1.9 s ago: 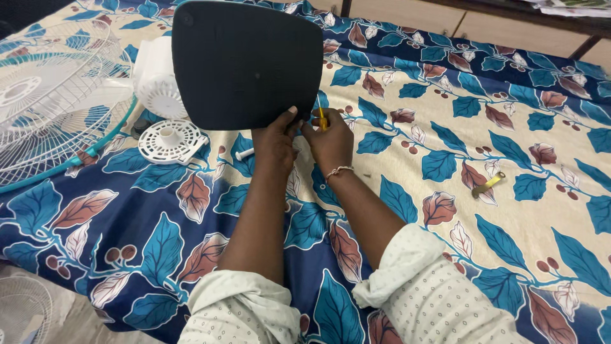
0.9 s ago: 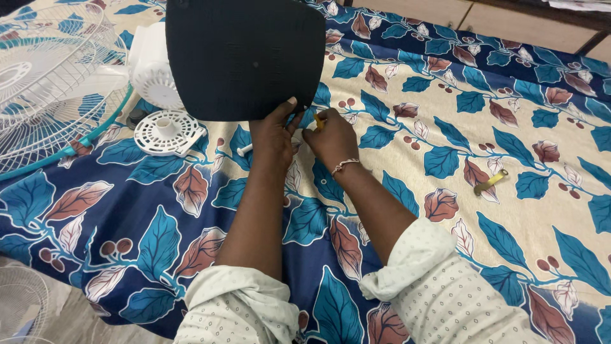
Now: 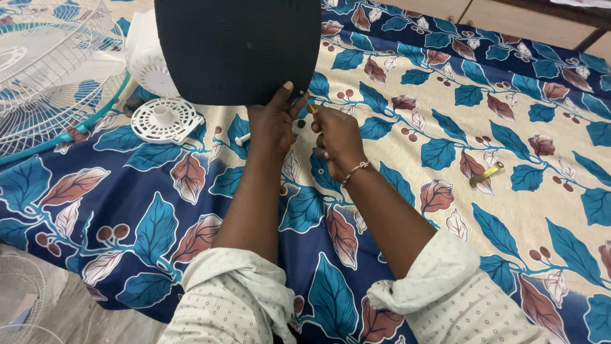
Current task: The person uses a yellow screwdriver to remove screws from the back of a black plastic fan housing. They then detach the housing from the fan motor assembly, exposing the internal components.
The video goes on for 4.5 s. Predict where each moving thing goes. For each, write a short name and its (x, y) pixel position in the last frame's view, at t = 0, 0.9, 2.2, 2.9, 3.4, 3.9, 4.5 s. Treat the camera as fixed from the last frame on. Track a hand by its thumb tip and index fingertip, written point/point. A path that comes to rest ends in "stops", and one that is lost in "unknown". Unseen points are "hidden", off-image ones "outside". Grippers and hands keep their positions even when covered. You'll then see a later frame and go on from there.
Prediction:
yellow screwdriver: (312, 111) (314, 113) (313, 110) (315, 113) (318, 113) (317, 113) (317, 94)
right hand: (318, 116)/(309, 114) (323, 111)/(302, 110) (316, 114)/(311, 124) (313, 116)/(315, 107) (314, 119)/(313, 103) (311, 117)/(314, 112) (299, 94)/(309, 99)

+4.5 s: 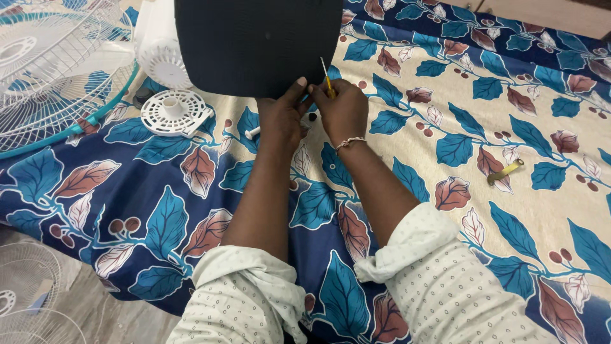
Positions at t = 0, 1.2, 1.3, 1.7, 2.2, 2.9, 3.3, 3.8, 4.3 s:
black and teal fan base housing: (258, 31) (282, 42) (284, 43) (293, 48) (275, 68) stops
yellow screwdriver: (329, 87) (322, 110) (322, 110) (338, 109) (368, 107) (374, 99) (370, 99) stops
left hand: (304, 82)/(276, 71) (303, 95)/(303, 112) (301, 97)/(306, 111) (304, 101)/(315, 111) (339, 109)/(345, 112) (333, 106)/(337, 106) (333, 106)/(336, 106) (339, 108)/(340, 106) (322, 103)/(331, 111)
right hand: (311, 88)/(321, 92) (314, 116)/(318, 113) (317, 116)/(319, 112) (325, 122)/(329, 119) (346, 112)/(347, 108) (354, 101)/(351, 98) (350, 106)/(349, 104) (346, 109)/(348, 103) (349, 105)/(345, 99)

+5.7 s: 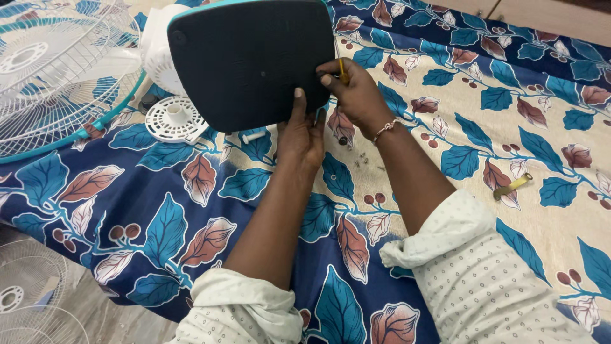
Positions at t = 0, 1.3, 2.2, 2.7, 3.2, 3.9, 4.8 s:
black and teal fan base housing: (253, 64) (251, 42) (251, 41) (250, 42) (252, 42) (259, 42) (263, 39)
yellow screwdriver: (343, 74) (348, 103) stops
small black rubber foot: (321, 74) (322, 97) (323, 99) (325, 100) (320, 102) (320, 103) hidden
left hand: (300, 94)/(291, 94) (298, 79)/(281, 76) (299, 79)/(278, 78) (298, 78)/(280, 78) (298, 80)/(279, 79) (304, 81)/(280, 81) (321, 94)/(283, 73)
right hand: (320, 78)/(318, 70) (326, 102)/(327, 95) (328, 101)/(324, 93) (333, 100)/(328, 92) (323, 103)/(323, 96) stops

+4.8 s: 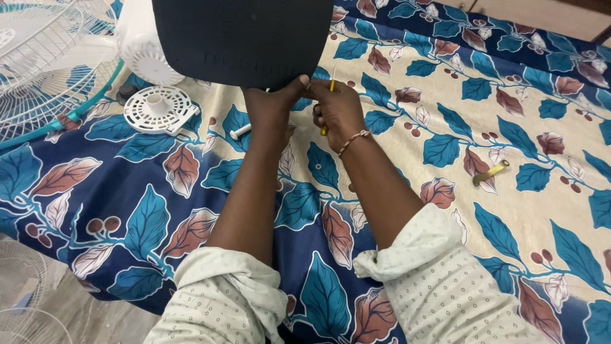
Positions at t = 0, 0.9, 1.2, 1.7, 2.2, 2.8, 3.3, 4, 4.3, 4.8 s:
black and teal fan base housing: (244, 21) (230, 12) (226, 4) (225, 5) (222, 4) (220, 1) (225, 2) (222, 9) (227, 11) (236, 16)
yellow screwdriver: (331, 90) (316, 84) (321, 90) (324, 103) (317, 100) (314, 95) (312, 96) (315, 101) (308, 95) (316, 97)
left hand: (305, 80)/(266, 59) (299, 81)/(271, 55) (294, 82)/(263, 57) (293, 83)/(256, 55) (292, 82)/(255, 56) (291, 80)/(254, 53) (288, 80)/(257, 57) (289, 80)/(261, 58) (289, 83)/(263, 59) (294, 85)/(258, 63)
right hand: (308, 85)/(308, 86) (313, 95)/(311, 67) (315, 94)/(311, 79) (316, 100)/(311, 90) (314, 101)/(311, 92) (315, 95)/(310, 92) (316, 97)/(308, 92) (311, 104)/(315, 97) (311, 102)/(319, 97) (316, 96)/(322, 93)

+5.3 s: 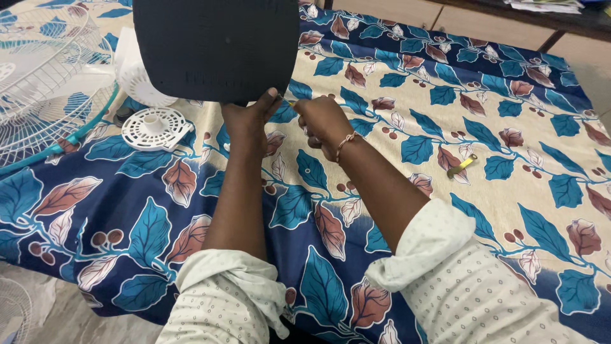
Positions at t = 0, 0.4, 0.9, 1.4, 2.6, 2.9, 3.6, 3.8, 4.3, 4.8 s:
black and teal fan base housing: (217, 35) (223, 38) (223, 36) (232, 42) (228, 31) (232, 32) (236, 36) (239, 36) (259, 46) (258, 51)
yellow screwdriver: (294, 105) (294, 102) (291, 103) hidden hidden (298, 104) (296, 104) (299, 109) (316, 110) (325, 103)
left hand: (275, 91)/(245, 76) (277, 94)/(245, 78) (275, 93)/(241, 77) (279, 97)/(248, 79) (280, 93)/(254, 76) (279, 93)/(251, 75) (279, 93)/(251, 80) (279, 95)/(253, 81) (289, 107)/(258, 88) (286, 107)/(263, 96)
right hand: (296, 105)/(298, 114) (298, 103)/(305, 104) (292, 105)/(291, 112) (295, 116)/(297, 113) (296, 109)/(294, 104) (294, 98)/(301, 113) (300, 109)/(302, 110) (301, 112)/(305, 118) (313, 114)/(322, 115) (321, 104)/(326, 106)

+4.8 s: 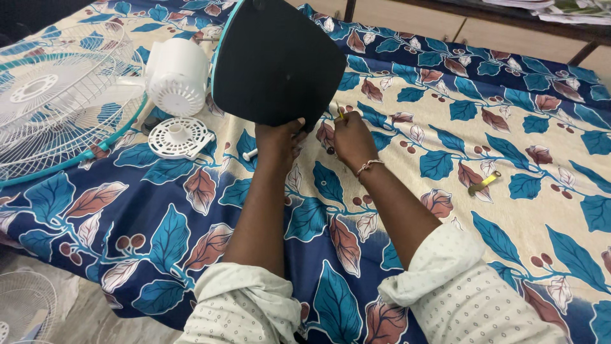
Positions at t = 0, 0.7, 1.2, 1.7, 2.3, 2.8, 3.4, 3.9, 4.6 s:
black and teal fan base housing: (277, 66) (280, 67) (282, 72) (267, 87) (302, 81) (309, 79) (305, 89) stops
yellow screwdriver: (341, 116) (331, 121) (343, 116) (346, 117) (349, 118) (351, 109) (367, 138) stops
left hand: (303, 120)/(280, 108) (303, 114)/(283, 105) (300, 122)/(294, 122) (285, 125)/(275, 127) (306, 122)/(309, 122) (299, 123)/(299, 126) (296, 124)/(313, 130) (288, 102)/(300, 111) (330, 147)/(335, 140)
right hand: (337, 117)/(342, 119) (317, 126)/(329, 117) (334, 122)/(337, 119) (336, 120)/(336, 116) (335, 122)/(342, 107) (352, 110)/(344, 108) (368, 141)/(368, 133) (369, 147)/(369, 145) (369, 177)/(365, 168)

